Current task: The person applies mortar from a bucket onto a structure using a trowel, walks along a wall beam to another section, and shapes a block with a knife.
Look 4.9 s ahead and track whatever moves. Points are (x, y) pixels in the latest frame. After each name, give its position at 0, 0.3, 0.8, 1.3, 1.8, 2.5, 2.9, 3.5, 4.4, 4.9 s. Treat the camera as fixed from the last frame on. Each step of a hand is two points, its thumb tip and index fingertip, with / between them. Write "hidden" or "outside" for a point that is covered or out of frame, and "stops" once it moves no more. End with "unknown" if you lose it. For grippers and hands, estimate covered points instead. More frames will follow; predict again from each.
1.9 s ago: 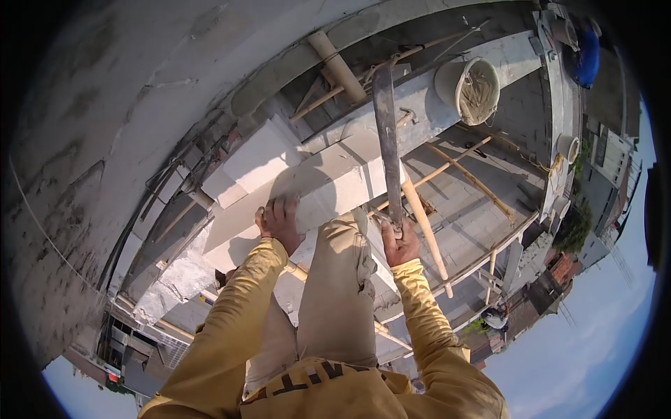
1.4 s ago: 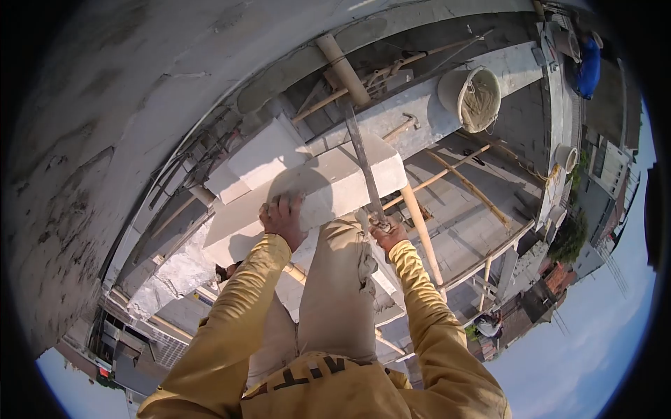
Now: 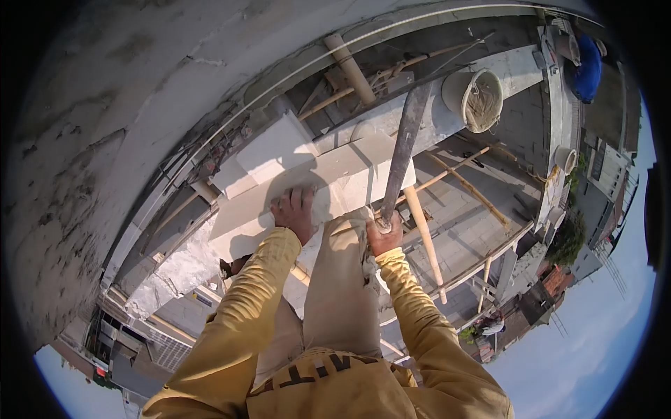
long machete knife: (403, 152) (406, 147) (412, 150) (422, 145) (373, 148) (372, 171) (499, 184) (381, 168) (350, 157) (359, 158)
left hand: (316, 229)/(310, 189) (315, 227)/(309, 187) (313, 225)/(309, 188) (307, 213)/(310, 188) (310, 220)/(310, 187) (313, 225)/(312, 189) (314, 228)/(310, 189) (315, 227)/(311, 187) (310, 223)/(311, 189) (306, 218)/(311, 188)
right hand: (369, 221)/(379, 215) (375, 225)/(385, 221) (376, 225)/(386, 221) (380, 217)/(389, 213) (366, 236)/(377, 225) (359, 234)/(369, 226) (410, 207)/(423, 204) (367, 226)/(377, 218) (359, 242)/(372, 228) (359, 235)/(374, 217)

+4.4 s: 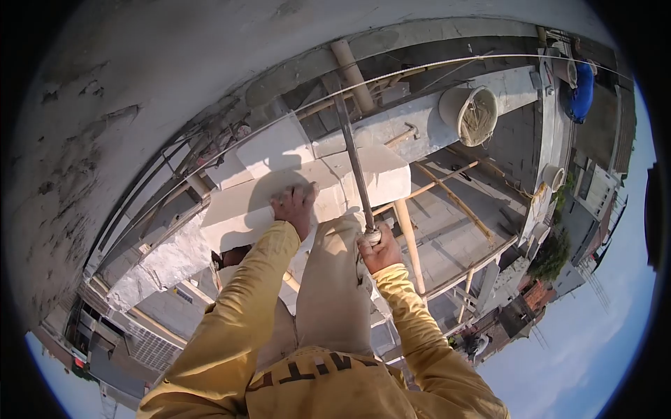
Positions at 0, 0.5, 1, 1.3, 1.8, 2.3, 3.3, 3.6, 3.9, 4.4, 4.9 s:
long machete knife: (353, 159) (363, 161) (475, 166) (374, 177) (374, 177) (431, 167) (475, 171) (355, 192) (372, 152) (344, 172) (448, 187)
right hand: (357, 241)/(370, 229) (358, 234)/(374, 218) (419, 214)/(427, 214) (357, 238)/(365, 232) (373, 226)/(383, 221) (384, 225)/(392, 224) (409, 219)/(409, 227) (353, 249)/(350, 245) (364, 234)/(379, 229) (362, 244)/(377, 232) (384, 223)/(385, 223)

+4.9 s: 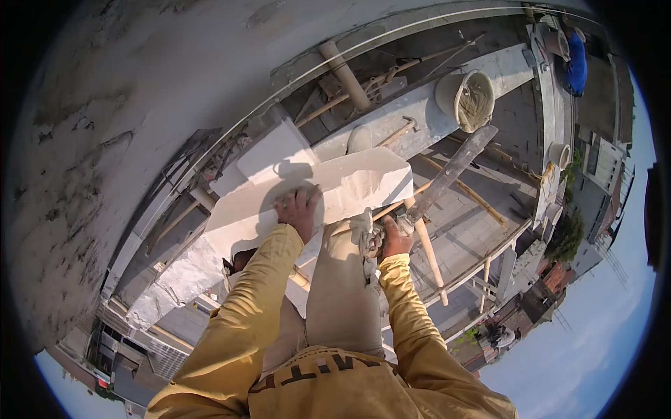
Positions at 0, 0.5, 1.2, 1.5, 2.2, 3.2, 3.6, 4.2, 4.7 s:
long machete knife: (448, 176) (415, 167) (347, 187) (348, 183) (419, 232) (369, 208) (365, 217) (365, 235) (364, 237)
long white concrete block: (307, 201) (310, 199) (307, 200) (297, 204) (290, 213) (307, 213) (311, 218) (322, 221) (317, 221)
left hand: (315, 225)/(316, 190) (316, 230)/(316, 190) (314, 229)/(316, 189) (313, 230)/(314, 189) (311, 230)/(311, 193) (308, 233)/(313, 192) (299, 236)/(315, 196) (304, 234)/(323, 191) (301, 231)/(319, 191)
right hand: (387, 220)/(388, 219) (374, 230)/(378, 232) (371, 243)/(384, 234) (371, 248)/(385, 236) (368, 262)/(380, 263) (353, 257)/(366, 252) (324, 257)/(331, 258) (365, 267)/(369, 266) (339, 291)/(353, 289)

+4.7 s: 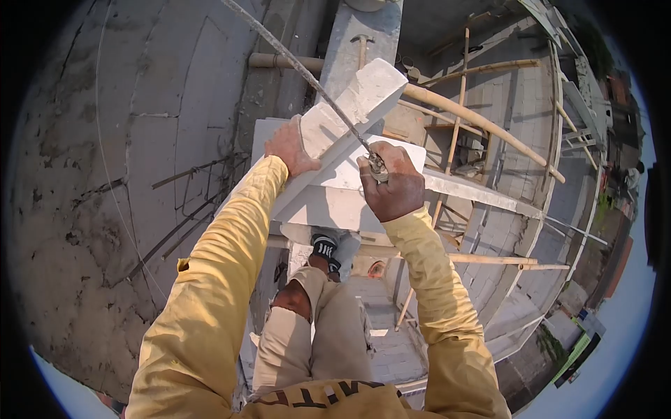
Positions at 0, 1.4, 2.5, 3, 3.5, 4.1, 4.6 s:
long machete knife: (310, 80) (376, 93) (379, 102) (372, 106) (486, 81) (401, 78) (452, 79)
long white concrete block: (321, 142) (330, 138) stops
right hand: (365, 165)/(375, 148) (386, 165)/(400, 154) (384, 167)/(389, 161) (382, 170)/(390, 162) (420, 126)/(425, 126) (401, 144)/(409, 143) (414, 125)/(425, 123)

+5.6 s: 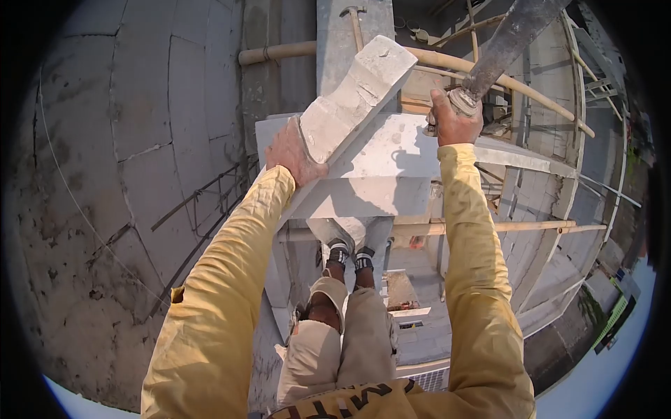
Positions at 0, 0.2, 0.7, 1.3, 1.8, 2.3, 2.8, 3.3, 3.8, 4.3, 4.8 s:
long machete knife: (507, 44) (374, 82) (225, 126) (295, 160) (320, 124) (514, 64) (435, 50) (407, 46) (365, 77) (348, 109) (348, 109)
left hand: (321, 169)/(291, 120) (321, 171)/(295, 122) (321, 170)/(297, 129) (324, 170)/(294, 122) (323, 174)/(295, 127) (323, 171)/(298, 124) (327, 176)/(296, 125) (329, 176)/(306, 134) (326, 174)/(299, 123) (326, 177)/(300, 125) (329, 179)/(302, 128)
right hand: (436, 90)/(446, 92) (399, 152)/(410, 142) (365, 155)/(368, 134) (389, 161)/(390, 144) (400, 153)/(403, 143) (430, 101)/(438, 99) (413, 114)/(426, 114) (412, 124)/(423, 121) (396, 157)/(408, 147) (394, 170)/(401, 159) (393, 178)/(400, 166)

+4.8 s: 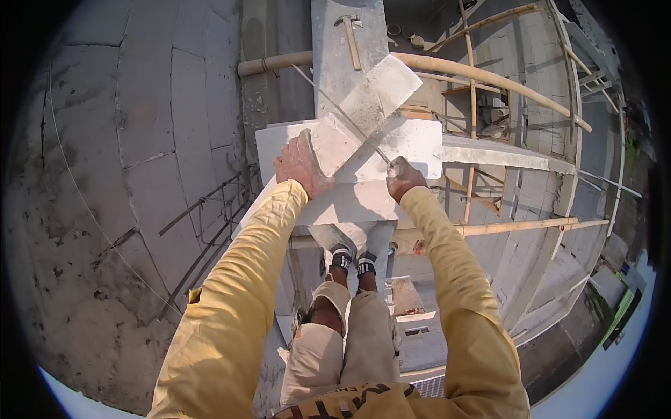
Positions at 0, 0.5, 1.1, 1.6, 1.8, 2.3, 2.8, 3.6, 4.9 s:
long machete knife: (344, 115) (348, 121) (355, 124) (343, 136) (338, 107) (323, 123) (358, 96) (469, 66) (358, 105)
right hand: (390, 180)/(396, 168) (395, 176)/(400, 168) (382, 192)/(392, 176) (389, 193)/(398, 180) (385, 176)/(394, 162) (395, 179)/(402, 168) (410, 157)/(419, 145) (415, 111)/(422, 113) (393, 171)/(404, 168)

